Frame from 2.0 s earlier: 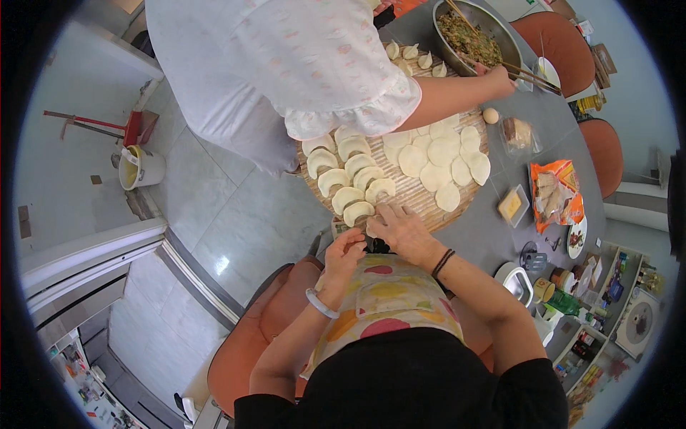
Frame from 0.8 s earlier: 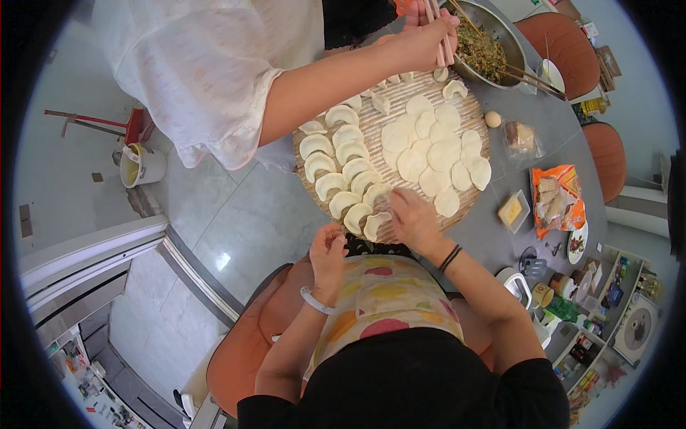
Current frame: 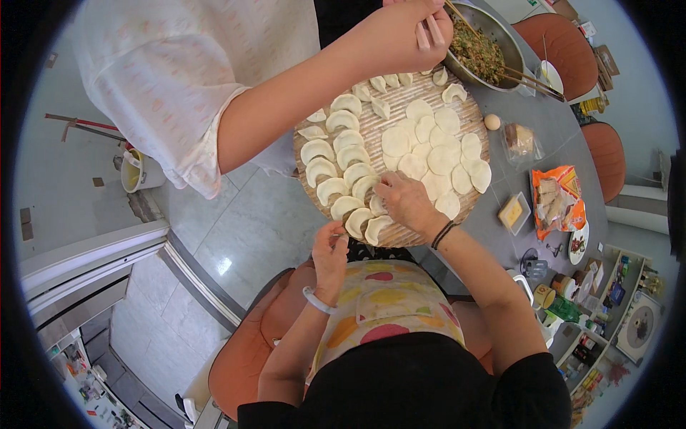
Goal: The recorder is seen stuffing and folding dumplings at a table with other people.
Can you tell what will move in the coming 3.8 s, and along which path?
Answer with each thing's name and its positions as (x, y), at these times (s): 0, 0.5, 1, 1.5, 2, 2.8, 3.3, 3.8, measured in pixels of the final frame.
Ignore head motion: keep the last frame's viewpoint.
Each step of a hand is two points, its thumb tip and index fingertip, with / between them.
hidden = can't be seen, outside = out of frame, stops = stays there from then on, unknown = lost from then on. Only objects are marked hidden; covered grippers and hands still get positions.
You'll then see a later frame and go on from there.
round dumpling wrapper: (471, 148) (471, 148) (471, 148) (469, 147) (461, 187) (431, 165) (472, 168) (480, 162)
left hand: (345, 238)/(342, 225) (362, 252)/(362, 250) (392, 243)/(396, 231) (406, 232)/(409, 223) (444, 177)/(450, 166) (418, 158)/(429, 147) (466, 157)/(470, 157) (476, 153)/(481, 155)
right hand: (388, 200)/(383, 192) (449, 187)/(450, 185) (480, 147)/(481, 139) (476, 144)/(478, 142) (474, 166)/(472, 160) (516, 139)/(514, 136) (535, 70)/(529, 72) (513, 76)/(507, 76)

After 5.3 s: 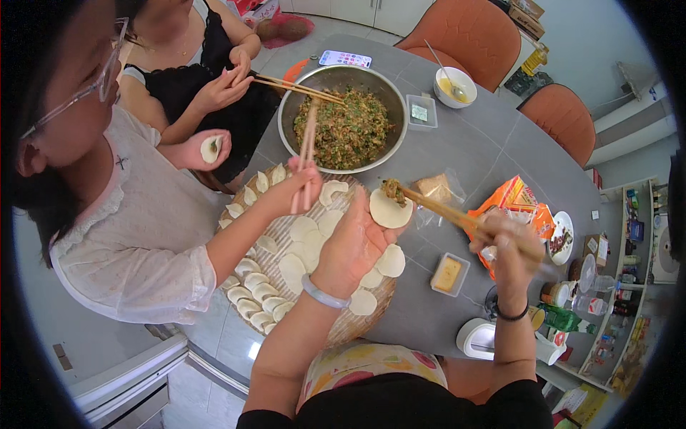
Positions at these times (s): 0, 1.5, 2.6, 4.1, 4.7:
round dumpling wrapper: (390, 207) (319, 307) (325, 309) (318, 279) (328, 266)
pair of wooden chopsticks: (461, 219) (402, 315) (417, 306) (406, 258) (416, 238)
left hand: (358, 189)/(393, 188) (279, 278)/(334, 282) (286, 282)/(339, 281) (277, 254)/(329, 253) (286, 243)/(336, 241)
right hand: (498, 236)/(492, 220) (480, 292)/(461, 283) (491, 282)/(471, 275) (481, 225)/(462, 224) (474, 206)/(459, 207)

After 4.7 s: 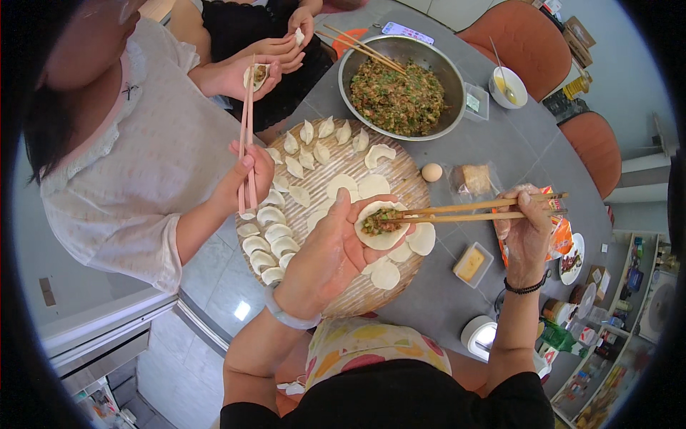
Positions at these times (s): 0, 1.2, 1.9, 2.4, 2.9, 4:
round dumpling wrapper: (382, 224) (355, 356) (284, 413) (317, 420) (363, 423) (372, 425)
pair of wooden chopsticks: (477, 211) (457, 144) stops
left hand: (341, 191)/(393, 200) (365, 372)/(366, 331) (291, 423)/(284, 404) outside/(324, 412) (373, 428)/(384, 411) (378, 420)/(377, 410)
right hand: (527, 195)/(513, 194) (378, 368)/(385, 338) (312, 424)/(317, 417) outside/(349, 418) outside/(394, 423) (376, 427)/outside

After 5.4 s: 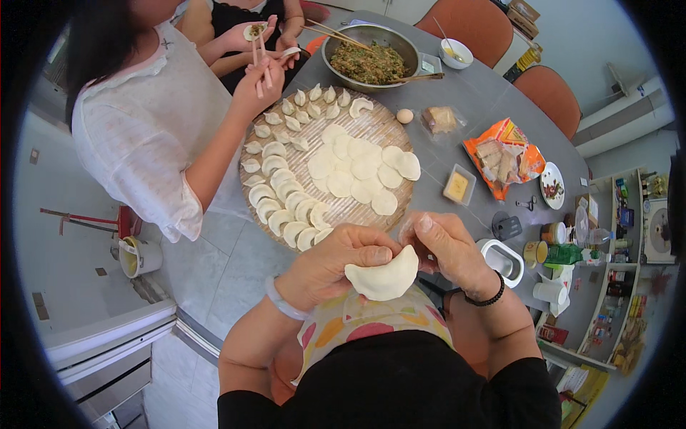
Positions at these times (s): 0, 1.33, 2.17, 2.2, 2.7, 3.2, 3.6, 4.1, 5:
round dumpling wrapper: (383, 277) (387, 260) (391, 245) (391, 245) (384, 238) (382, 234) (380, 228) (384, 220) (365, 246)
left hand: (386, 249)/(405, 252) (384, 242)/(397, 232) (381, 252)/(391, 229) (383, 253)/(391, 229) (393, 255)/(393, 227) (393, 249)/(384, 216) (392, 242)/(376, 212) (394, 235)/(375, 204) (375, 260)/(384, 248)
right hand: (421, 214)/(412, 253) (398, 231)/(400, 239) (409, 231)/(412, 248) (409, 233)/(412, 249) (409, 230)/(403, 248) (418, 232)/(407, 253) (419, 233)/(410, 252) (418, 238)/(405, 253) (378, 242)/(370, 228)

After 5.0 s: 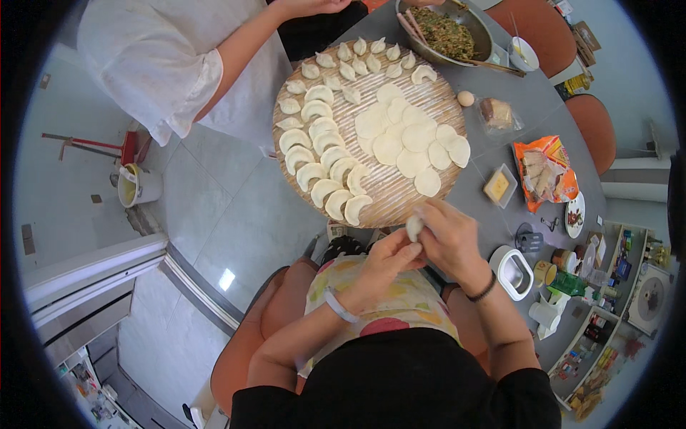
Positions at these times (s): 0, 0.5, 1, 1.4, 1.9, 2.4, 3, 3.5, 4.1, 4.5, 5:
round dumpling wrapper: (414, 227) (373, 215) (375, 213) (379, 204) stops
pair of wooden chopsticks: (496, 68) (496, 68) (496, 68) (496, 68) (496, 68) (496, 68) (498, 55) (502, 55) (502, 54) (499, 55) (500, 62)
round dumpling wrapper: (428, 182) (428, 182) (428, 182) (426, 182) (412, 186) (429, 160) (454, 116) (455, 114) (455, 109) (456, 111) (447, 73)
left hand: (415, 244)/(424, 232) (367, 237)/(367, 225) (366, 240)/(369, 233) (380, 227)/(386, 221) (401, 186)/(415, 181) (418, 154)/(423, 154) (417, 107)/(441, 108) (441, 109)/(446, 115) (440, 105)/(443, 108) (440, 107)/(444, 110) (432, 68)/(439, 71)
right hand: (425, 226)/(423, 209) (387, 216)/(377, 204) (395, 214)/(388, 202) (434, 181)/(441, 177) (423, 187)/(426, 186) (438, 164)/(443, 149) (487, 53)/(485, 56) (491, 57)/(487, 57) (497, 57)/(493, 58) (491, 57)/(486, 58) (509, 67)/(501, 67)

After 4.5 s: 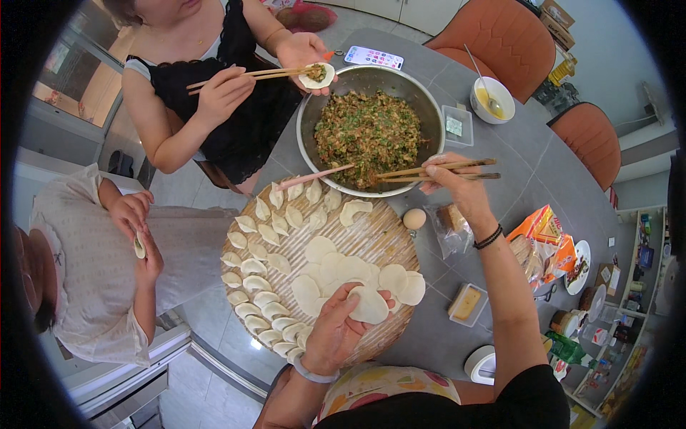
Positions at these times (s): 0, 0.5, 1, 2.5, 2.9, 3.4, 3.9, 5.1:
pair of wooden chopsticks: (438, 173) (447, 170) (505, 191) (510, 202) (502, 203) (499, 202) (494, 201) (490, 203)
round dumpling wrapper: (368, 305) (353, 255) (375, 179) (378, 201) (386, 214) (381, 218) (380, 221) (373, 224)
left hand: (354, 294)/(367, 283) (336, 246)/(352, 238) (344, 167)/(369, 158) (339, 177)/(384, 168) (343, 183)/(396, 185) (336, 186)/(391, 187) (338, 188)/(392, 190) (334, 192)/(385, 193)
right hand: (433, 167)/(427, 166) (465, 159)/(455, 161) (536, 184)/(523, 179) (563, 185)/(544, 180) (547, 180)/(529, 178) (550, 175)/(531, 175) (550, 175)/(530, 174) (548, 175)/(527, 172)

